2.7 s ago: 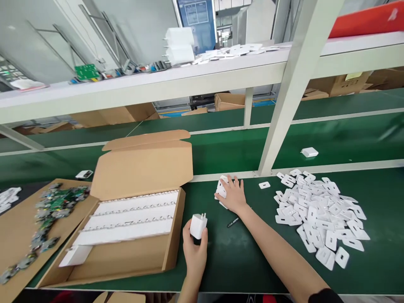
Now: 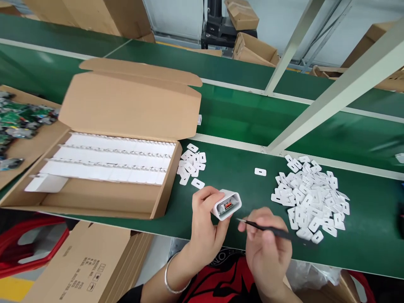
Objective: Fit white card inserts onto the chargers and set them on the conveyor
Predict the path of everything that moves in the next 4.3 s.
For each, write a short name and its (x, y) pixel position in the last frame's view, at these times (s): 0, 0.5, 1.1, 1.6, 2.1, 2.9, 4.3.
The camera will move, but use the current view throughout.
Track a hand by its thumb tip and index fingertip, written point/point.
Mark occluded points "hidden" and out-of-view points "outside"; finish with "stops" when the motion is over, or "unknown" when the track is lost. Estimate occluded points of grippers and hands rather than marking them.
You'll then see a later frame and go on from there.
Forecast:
white USB charger: (227, 205) (225, 210) (214, 204) (208, 195) (216, 200) (223, 197) (223, 202)
black tweezers: (265, 228) (265, 246) (237, 182) (233, 168) stops
white slotted insert: (260, 172) (260, 172) (260, 172) (261, 172) (224, 202) (225, 200) hidden
left hand: (223, 207)/(224, 194) (220, 211)/(221, 201) (215, 207)/(210, 196) (204, 196)/(208, 189) (205, 200)/(220, 193) (220, 194)/(229, 193) (223, 214)/(215, 194)
right hand: (267, 224)/(254, 221) (247, 237)/(238, 232) (237, 187)/(228, 184) (259, 173)/(256, 166) (224, 204)/(217, 196) (229, 193)/(221, 189) (241, 197)/(242, 174)

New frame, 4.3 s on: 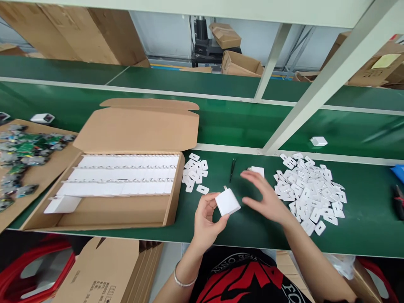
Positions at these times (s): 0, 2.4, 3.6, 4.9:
white USB charger: (258, 172) (253, 175) (231, 171) (241, 176)
white slotted insert: hidden hidden (298, 179) (244, 180)
left hand: (228, 212)/(220, 196) (171, 180)/(160, 174) (223, 167)/(229, 166) (235, 181)/(240, 174)
right hand: (243, 196)/(242, 175) (258, 182)/(251, 170) (308, 177)/(294, 180) (246, 179)/(240, 180)

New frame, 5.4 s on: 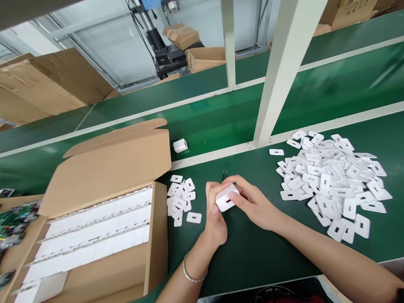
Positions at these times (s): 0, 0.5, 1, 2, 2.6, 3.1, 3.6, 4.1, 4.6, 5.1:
white USB charger: (226, 197) (228, 194) (229, 193) (218, 188) (128, 262) (144, 252) (143, 258) stops
white USB charger: hidden hidden hidden (191, 143) (212, 137) (243, 173) (241, 188) (241, 195) (229, 211) (229, 210)
white slotted insert: (276, 152) (276, 152) (276, 152) (276, 152) (276, 152) (276, 152) (275, 150) (263, 161) (257, 190) (248, 197)
left hand: (213, 205)/(229, 186) (222, 199)/(232, 182) (223, 199)/(235, 185) (214, 193)/(207, 170) (128, 275)/(132, 248) (141, 262)/(135, 246) (237, 200)/(239, 183) (234, 187)/(243, 179) (218, 194)/(240, 190) (221, 198)/(238, 189)
right hand: (227, 192)/(222, 189) (230, 188)/(225, 187) (225, 198)/(226, 189) (225, 179)/(216, 162) (209, 141)/(218, 137) (241, 174)/(246, 164) (278, 154)/(275, 148) (263, 163)/(261, 160) (256, 192)/(252, 184) (248, 201)/(244, 194)

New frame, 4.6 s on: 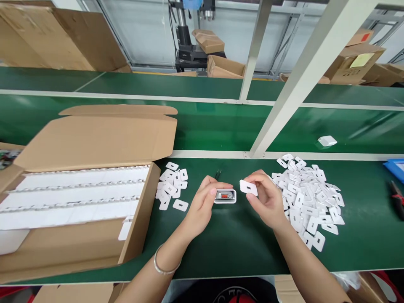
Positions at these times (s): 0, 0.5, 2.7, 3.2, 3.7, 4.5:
white USB charger: (225, 196) (225, 195) (216, 188) (221, 192) (227, 191) (224, 192)
white slotted insert: (248, 188) (239, 192) (216, 187) (221, 195) stops
left hand: (214, 185)/(231, 188) (217, 189)/(230, 187) (208, 181)/(220, 184) (213, 191)/(223, 183) (221, 192)/(228, 185) (218, 191)/(229, 187)
right hand: (246, 190)/(244, 183) (238, 196)/(236, 189) unknown

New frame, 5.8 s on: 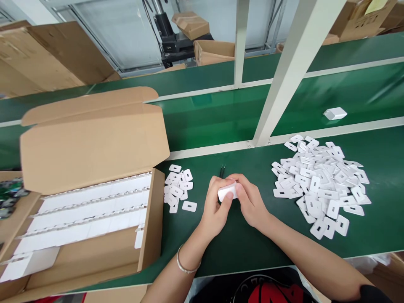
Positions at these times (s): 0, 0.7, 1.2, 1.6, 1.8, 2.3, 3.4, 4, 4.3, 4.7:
white USB charger: (227, 192) (227, 192) (232, 185) (229, 186) (223, 186) (109, 246) hidden hidden hidden (128, 239)
white USB charger: hidden (216, 134) (216, 134) (216, 134) (216, 134) (216, 134) (216, 134) (224, 132) (226, 131) (211, 176)
white slotted insert: hidden hidden hidden hidden hidden hidden (248, 169) (248, 161) (249, 160) (248, 166)
left hand: (229, 192)/(235, 184) (211, 187)/(233, 184) (225, 192)/(234, 178) (214, 186)/(224, 167) (221, 178)/(224, 173) (113, 246)/(97, 239) (268, 119)/(271, 110) unknown
right hand: (236, 182)/(225, 184) (234, 181)/(226, 186) (224, 188)/(226, 180) (234, 193)/(229, 175) (230, 198)/(223, 169) (241, 170)/(245, 156) (242, 171)/(238, 160) (246, 169)/(240, 161) (250, 164)/(244, 157) (249, 166)/(245, 162)

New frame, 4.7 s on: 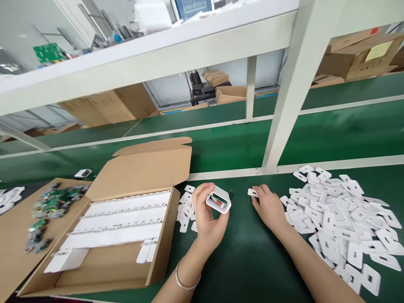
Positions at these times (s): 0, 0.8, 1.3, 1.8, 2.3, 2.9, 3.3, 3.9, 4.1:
black tweezers: (231, 194) (244, 192) (255, 190) (248, 186) (239, 199) hidden hidden hidden hidden
white USB charger: (218, 199) (224, 209) (235, 225) (239, 226) (228, 203) (231, 202) (231, 204) (234, 202) (236, 201)
white slotted insert: (253, 193) (253, 185) (253, 185) (256, 187) (258, 189) (235, 202) (233, 206) (234, 205) (237, 204)
left hand: (226, 201)/(215, 187) (230, 209)/(218, 191) (236, 214)/(225, 203) (232, 213)/(226, 208) (237, 209)/(226, 196) (229, 205)/(233, 190) (229, 206)/(232, 190) (227, 204)/(235, 192) (229, 200)/(238, 192)
right hand: (256, 193)/(253, 189) (241, 202)/(229, 195) (252, 196)/(250, 196) (251, 194)/(249, 191) (257, 188)/(259, 187) (238, 204)/(231, 197) (236, 208)/(229, 200) (239, 200)/(235, 201) (240, 199)/(238, 201)

